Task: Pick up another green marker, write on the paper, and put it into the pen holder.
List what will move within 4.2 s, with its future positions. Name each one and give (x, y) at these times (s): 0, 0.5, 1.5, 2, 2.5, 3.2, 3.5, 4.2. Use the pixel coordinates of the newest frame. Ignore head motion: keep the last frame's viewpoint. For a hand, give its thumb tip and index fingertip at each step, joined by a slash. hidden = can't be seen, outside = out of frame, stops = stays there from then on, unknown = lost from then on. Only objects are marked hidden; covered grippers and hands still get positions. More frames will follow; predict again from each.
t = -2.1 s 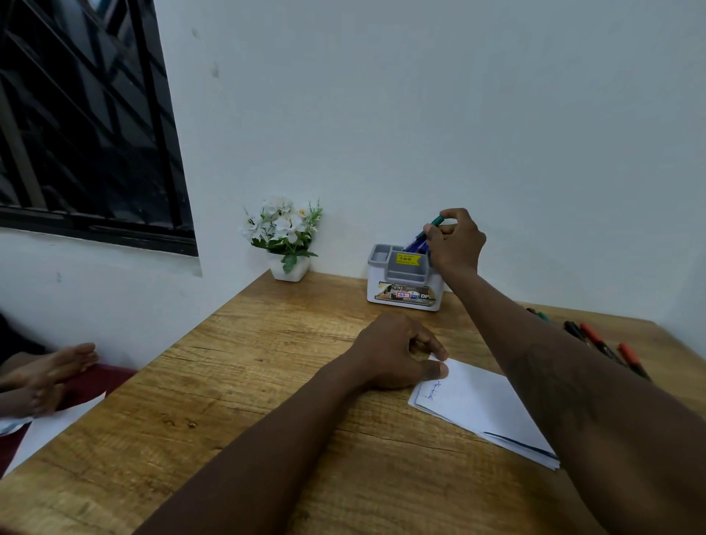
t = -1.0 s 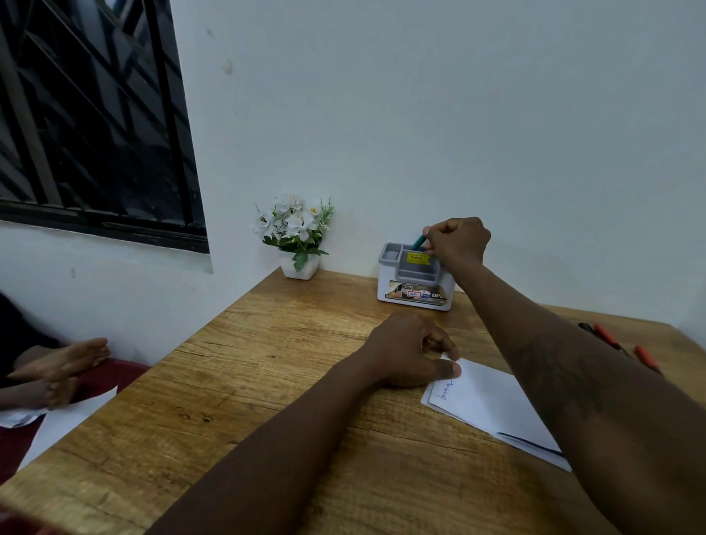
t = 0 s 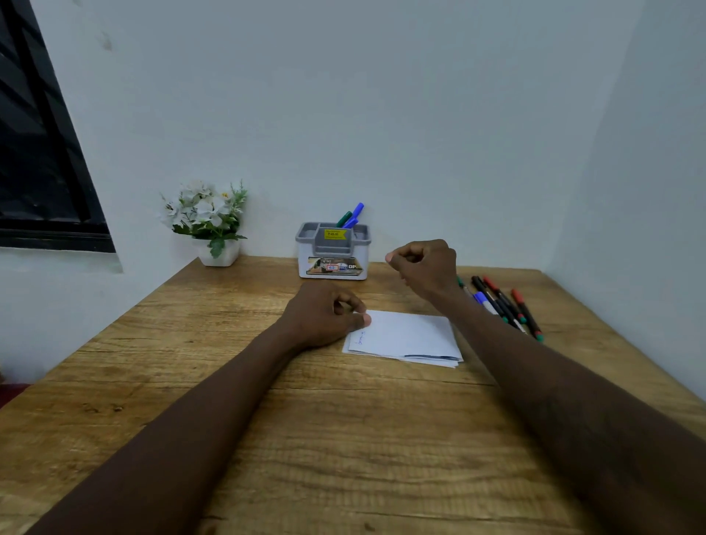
green marker: (463, 286) (463, 284) (462, 280) (381, 290) (377, 275) (403, 272) (408, 293) (401, 302)
left hand: (372, 317)/(365, 310) (370, 318)/(374, 310) (368, 322)/(373, 311) (364, 296)/(371, 270) (355, 273)/(357, 298) (360, 283)/(340, 307) (356, 338)/(345, 325) (355, 341)/(344, 320)
right hand: (390, 258)/(393, 261) (460, 281)/(470, 284) (460, 279)/(475, 278) (375, 288)/(385, 296) (369, 244)/(370, 285) (375, 267)/(365, 288) (379, 316)/(376, 318) (378, 335)/(378, 342)

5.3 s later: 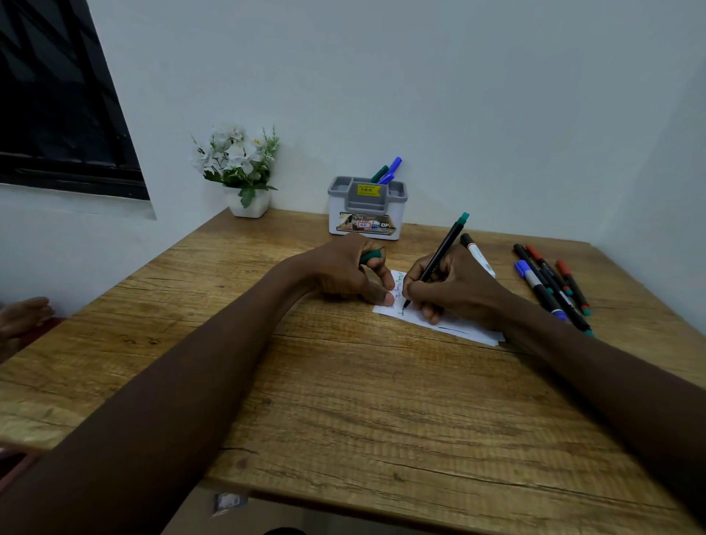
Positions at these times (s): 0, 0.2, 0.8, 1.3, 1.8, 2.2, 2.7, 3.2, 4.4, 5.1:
green marker: (437, 259) (440, 259) (444, 253) (456, 242) (436, 255) (421, 265) (414, 251) (406, 246) (409, 170) (406, 175)
left hand: (384, 299)/(374, 280) (386, 299)/(377, 279) (400, 261)/(380, 276) (394, 266)/(399, 272) (391, 259)/(400, 250) (395, 267)/(404, 252) (391, 249)/(385, 239) (373, 222)/(374, 224) (396, 278)/(398, 273) (395, 278)/(398, 274)
right hand: (410, 288)/(411, 296) (413, 289)/(413, 297) (412, 279)/(413, 287) (442, 244)/(428, 254) (416, 257)/(411, 258) (415, 258)/(405, 264) (430, 224)/(398, 247) (402, 246)/(403, 219) (409, 172)/(424, 146) (425, 200)/(425, 189)

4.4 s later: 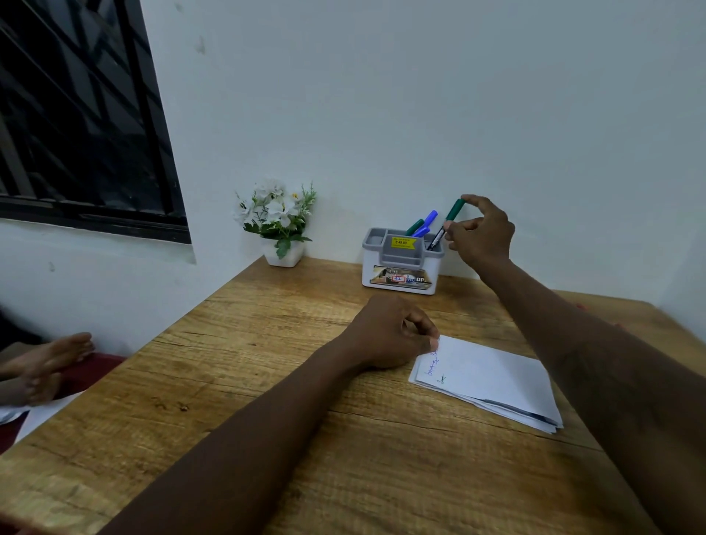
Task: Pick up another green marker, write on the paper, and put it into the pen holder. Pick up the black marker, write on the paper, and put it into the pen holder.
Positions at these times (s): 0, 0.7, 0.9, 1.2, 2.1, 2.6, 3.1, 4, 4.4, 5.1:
black marker: (607, 347) (607, 347) (607, 347) (610, 347) (616, 346) (573, 315) (469, 320) (492, 329) (539, 306) (507, 328)
left hand: (434, 342)/(436, 335) (433, 342)/(435, 336) (437, 338)/(438, 332) (441, 334)/(441, 331) (442, 342)/(441, 332) (441, 324)/(444, 297) (432, 310)/(439, 299) (447, 301)/(433, 335) (429, 294)/(416, 325) (423, 358)/(408, 338)
right hand: (445, 226)/(460, 200) (463, 255)/(463, 243) (475, 274)/(472, 266) (505, 283)/(505, 283) (579, 326)/(619, 325) (540, 298)/(573, 319) (451, 281)/(446, 319) (441, 293)/(435, 330) (479, 273)/(458, 291) (455, 341)/(454, 346)

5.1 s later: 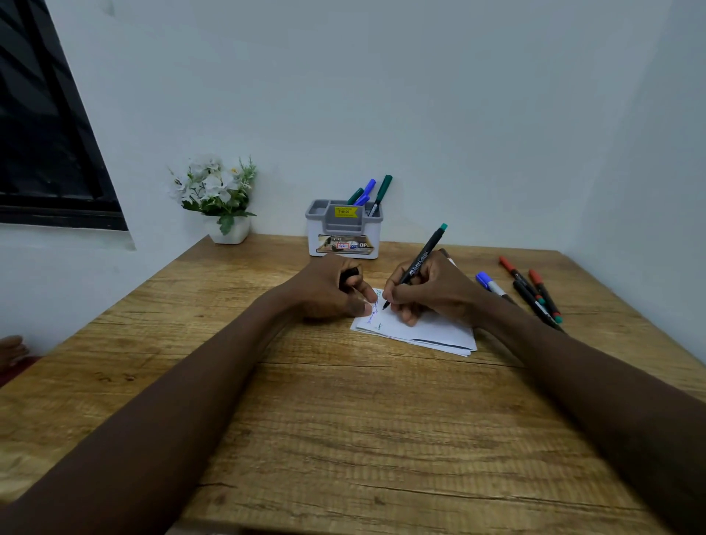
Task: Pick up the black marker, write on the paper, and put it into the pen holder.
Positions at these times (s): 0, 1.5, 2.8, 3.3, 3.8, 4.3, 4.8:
left hand: (365, 312)/(351, 296) (365, 311)/(351, 294) (364, 311)/(352, 295) (363, 310)/(349, 298) (365, 269)/(361, 294) (372, 274)/(375, 274) (373, 278)/(377, 271)
right hand: (392, 294)/(391, 298) (392, 293)/(396, 300) (387, 294)/(391, 303) (386, 296)/(390, 304) (384, 284)/(390, 283) (417, 254)/(393, 269) (406, 259)/(402, 265)

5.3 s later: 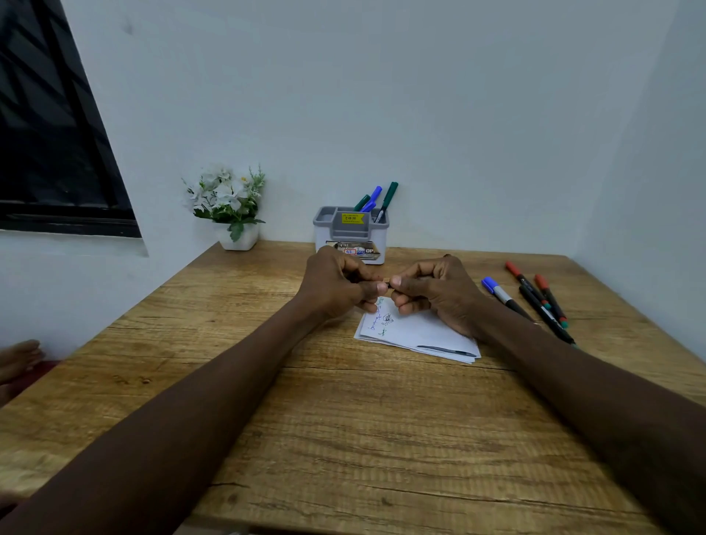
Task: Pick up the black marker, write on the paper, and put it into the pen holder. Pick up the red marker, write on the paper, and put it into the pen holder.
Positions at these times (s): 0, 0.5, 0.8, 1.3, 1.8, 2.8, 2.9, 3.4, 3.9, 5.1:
black marker: (395, 285) (384, 283) (376, 271) (425, 202) (399, 192) (386, 207) stops
red marker: (527, 285) (527, 285) (527, 285) (527, 285) (527, 285) (527, 285) (527, 285) (539, 285) (548, 284) (412, 271)
stack of white paper: (418, 330) (418, 330) (418, 330) (418, 330) (418, 330) (418, 330) (418, 330) (441, 321) (443, 321) (436, 323)
left hand: (380, 291)/(374, 286) (376, 287)/(372, 276) (377, 275)/(365, 249) (390, 314)/(385, 295) (388, 313)/(385, 296) (394, 313)/(390, 296) (398, 311)/(394, 296) (401, 304)/(411, 297) (395, 305)/(412, 294) (389, 266)/(398, 267)
right hand: (395, 284)/(395, 289) (386, 284)/(379, 286) (384, 278)/(382, 276) (418, 208)/(446, 165) (391, 199)/(422, 152) (412, 238)/(417, 245) (423, 252)/(426, 258) (501, 260)/(505, 263) (527, 275)/(550, 271) (399, 257)/(408, 271)

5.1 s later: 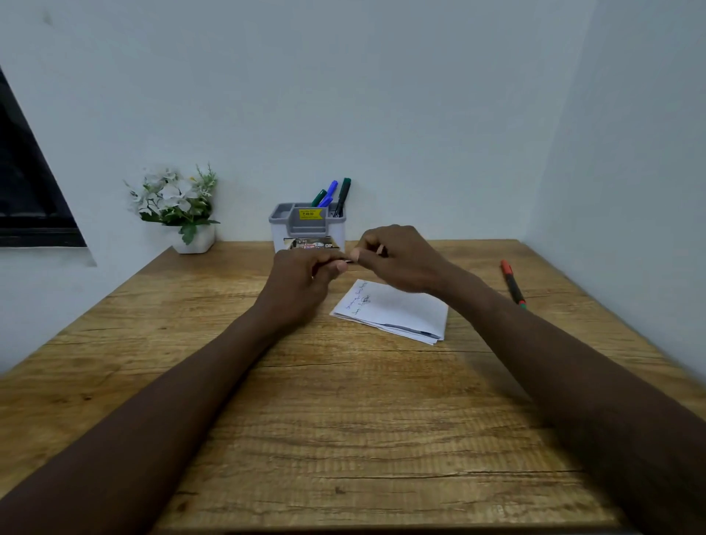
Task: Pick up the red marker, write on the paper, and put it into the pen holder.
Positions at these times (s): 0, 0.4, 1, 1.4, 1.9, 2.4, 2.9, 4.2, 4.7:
red marker: (355, 261) (372, 258) (400, 257) (399, 252) (396, 254) (397, 252) (396, 253) (400, 248) (394, 254)
left hand: (343, 259)/(353, 259) (352, 261)/(352, 287) (347, 277)/(330, 290) (349, 307)/(348, 297) (351, 307)/(348, 302) (348, 309)/(335, 300) (349, 308)/(333, 298) (349, 306)/(333, 298) (336, 257)/(343, 291)
right hand: (354, 250)/(364, 263) (351, 236)/(360, 280) (371, 270)/(369, 272) (377, 276)/(380, 285) (377, 277)/(380, 285) (377, 275)/(380, 282) (377, 276)/(381, 284) (382, 270)/(385, 279) (365, 271)/(375, 266)

